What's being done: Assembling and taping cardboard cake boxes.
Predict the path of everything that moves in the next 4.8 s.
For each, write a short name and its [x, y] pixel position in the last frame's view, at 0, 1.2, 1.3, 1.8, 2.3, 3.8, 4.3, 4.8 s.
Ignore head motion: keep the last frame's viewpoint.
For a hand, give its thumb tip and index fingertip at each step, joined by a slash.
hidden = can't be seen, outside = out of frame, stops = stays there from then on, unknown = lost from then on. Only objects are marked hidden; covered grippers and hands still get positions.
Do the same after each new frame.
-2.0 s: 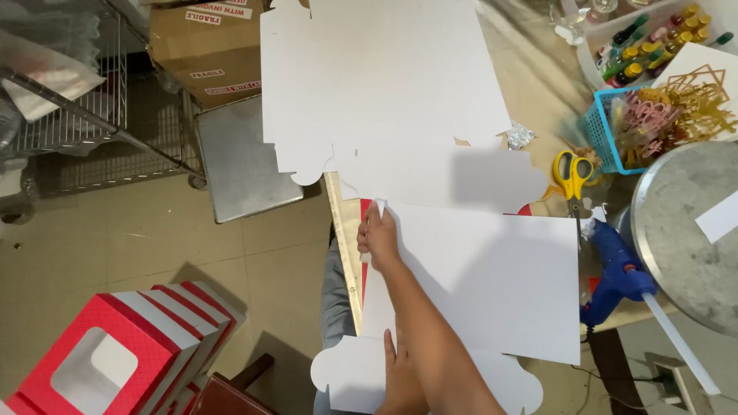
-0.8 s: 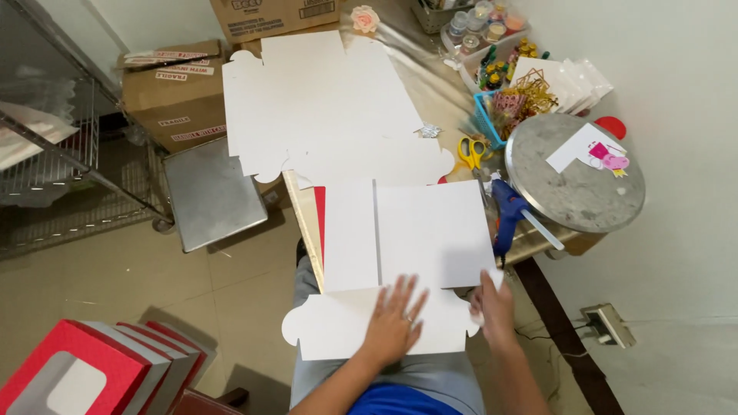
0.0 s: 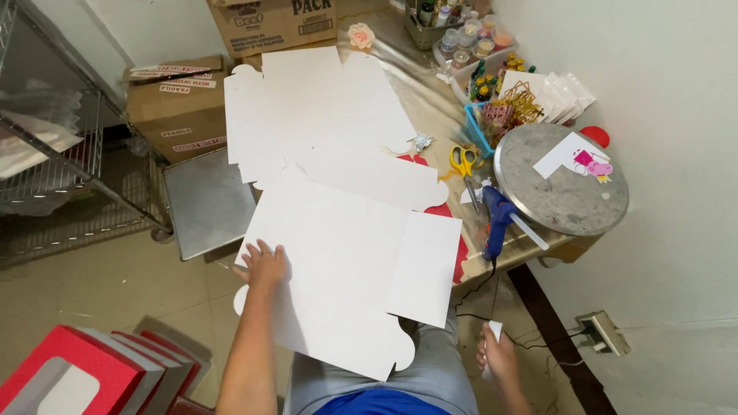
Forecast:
white die-cut cardboard box blank: [340, 251] [320, 252] [310, 258] [325, 250] [321, 251] [312, 249] stops
white tape roll: [492, 344] [487, 362] [488, 364] [460, 349] [421, 318] [365, 296] [352, 308] [360, 302]
left hand: [279, 245]/[257, 238] [215, 308]/[201, 288] [191, 298]/[180, 271] [258, 230]/[250, 202] [352, 308]/[339, 279] [361, 337]/[341, 290] [361, 350]/[351, 270] [360, 327]/[355, 277]
right hand: [485, 324]/[480, 336] [484, 340]/[478, 350] [485, 341]/[479, 352] [450, 335]/[453, 345] [420, 309]/[410, 321] [362, 272]/[362, 294] [361, 279]/[363, 304] [376, 278]/[362, 294]

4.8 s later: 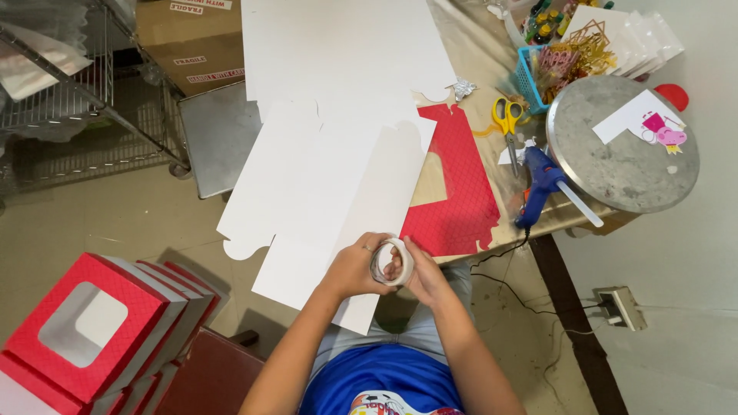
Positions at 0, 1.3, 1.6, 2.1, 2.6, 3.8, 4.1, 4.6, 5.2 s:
white tape roll: [392, 262] [391, 250] [386, 253] [387, 254] [388, 253] [395, 231] [398, 222] [401, 217] [405, 196]
left hand: [393, 288]/[390, 236] [380, 299]/[368, 242] [378, 297]/[367, 235] stops
right hand: [410, 237]/[394, 252] [395, 229]/[383, 232] [385, 238]/[374, 235] [387, 239]/[381, 255] [390, 235]/[382, 250] [394, 217]/[385, 229] [396, 208]/[388, 219] [398, 204]/[389, 216] [406, 181]/[397, 194]

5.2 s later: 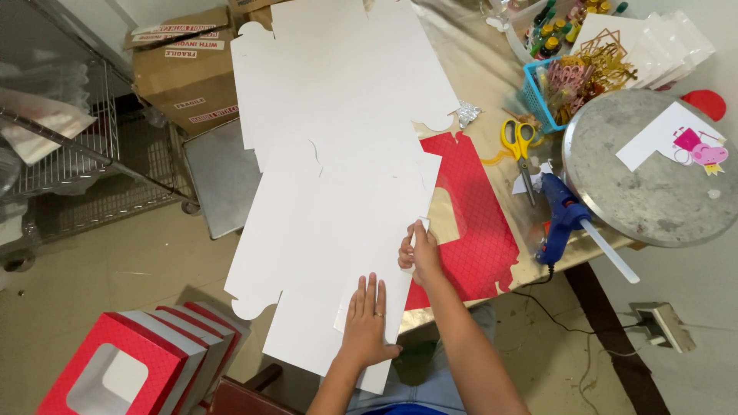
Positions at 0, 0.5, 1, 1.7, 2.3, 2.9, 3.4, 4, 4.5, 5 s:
white tape roll: [419, 236] [426, 211] [424, 230] [436, 213] [410, 248] [417, 212] [416, 245] [408, 290] [409, 254] [426, 215]
right hand: [418, 220]/[409, 234] [427, 193]/[418, 207] [425, 212]/[416, 227] [438, 196]/[428, 211] [410, 235]/[401, 247] [415, 196]/[408, 212] [415, 232]/[406, 246] [409, 270]/[400, 288] [407, 243]/[398, 259] [427, 199]/[419, 215]

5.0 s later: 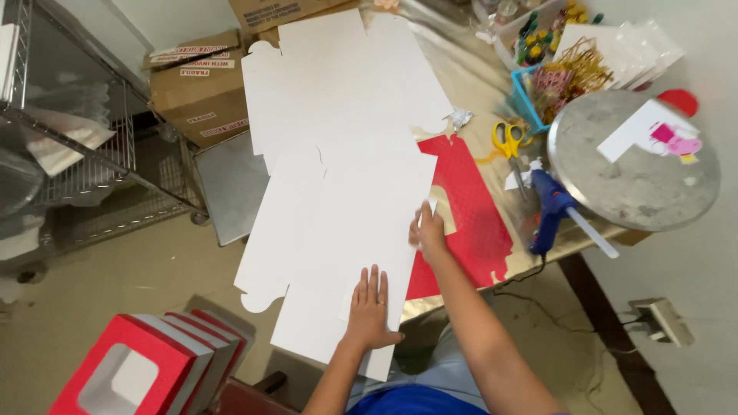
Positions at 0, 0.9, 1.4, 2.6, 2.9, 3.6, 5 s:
white die-cut cardboard box blank: [352, 240] [360, 257] [359, 260] [352, 242] [358, 236] [355, 238] [358, 228]
white tape roll: [426, 216] [501, 318] [512, 315] [522, 311] [500, 342] [464, 286] [451, 285]
left hand: [399, 339]/[379, 274] [454, 319]/[437, 280] [443, 349]/[438, 311] [430, 322]/[436, 303] [441, 275]/[437, 265] [439, 265]/[423, 238] [399, 303]/[374, 264]
right hand: [426, 200]/[420, 216] [504, 299]/[493, 309] [487, 310]/[493, 312] [497, 304]/[495, 306] [481, 340]/[480, 341] [454, 279]/[471, 295] [439, 283]/[452, 281]

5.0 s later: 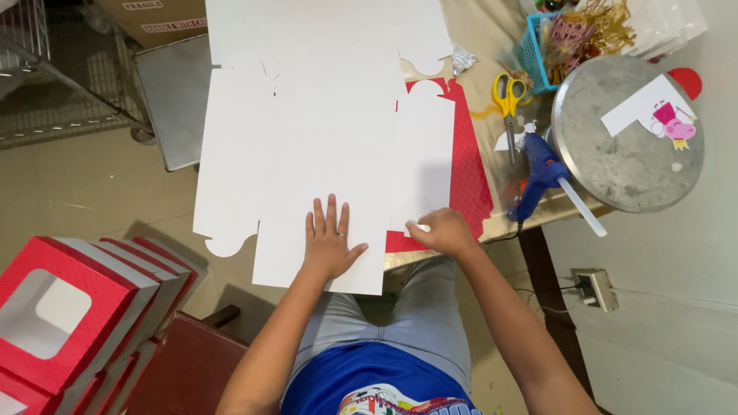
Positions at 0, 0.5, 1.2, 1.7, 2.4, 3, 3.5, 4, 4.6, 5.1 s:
white tape roll: [420, 231] [391, 231] [424, 233] [411, 235] [460, 261] [491, 337] [484, 345] [458, 262] [427, 228] [408, 230]
left hand: [365, 244]/[342, 203] [365, 250]/[342, 208] [366, 250]/[341, 208] [365, 250]/[341, 208] [364, 248]/[340, 206] [405, 260]/[410, 245] [408, 232]/[415, 223] [411, 211]/[397, 177] [352, 217]/[311, 185] [354, 227]/[314, 194]
right hand: [409, 227]/[421, 227] [378, 227]/[393, 233] [413, 232]/[424, 232] [401, 231]/[414, 233] [460, 253]/[462, 266] [509, 324]/[490, 336] [500, 332]/[483, 344] [450, 258]/[455, 260] [418, 228]/[433, 229] [399, 232]/[411, 231]

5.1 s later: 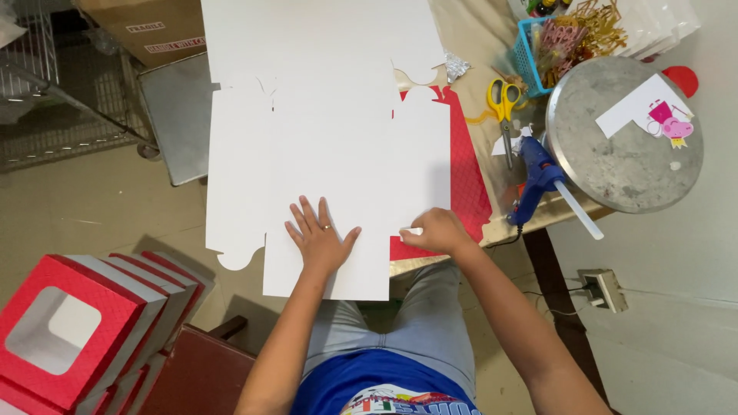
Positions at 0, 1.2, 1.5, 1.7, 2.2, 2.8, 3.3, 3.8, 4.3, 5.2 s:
white die-cut cardboard box blank: [330, 173] [332, 168] [338, 170] [340, 190] [340, 249] [396, 250] [402, 196] [382, 181] [379, 156] [386, 138]
white tape roll: [412, 233] [512, 320] [507, 329] [508, 324] [479, 295] [475, 291] [472, 288] [496, 290] [470, 278] [455, 295]
left hand: [359, 231]/[317, 200] [381, 230]/[359, 195] [411, 242]/[426, 236] [400, 276]/[402, 278] [375, 372]/[386, 371] [374, 377]/[384, 368] [261, 200]/[260, 169] [291, 248]/[284, 238] [251, 172]/[219, 153] [401, 291]/[399, 236]
right hand: [403, 236]/[415, 233] [517, 310]/[512, 314] [517, 319]/[511, 321] [520, 313]/[509, 318] [492, 265]/[471, 289] [505, 295]/[501, 285] [464, 279]/[460, 289] [497, 262]/[488, 275] [465, 273]/[461, 268] [451, 300]/[444, 294]

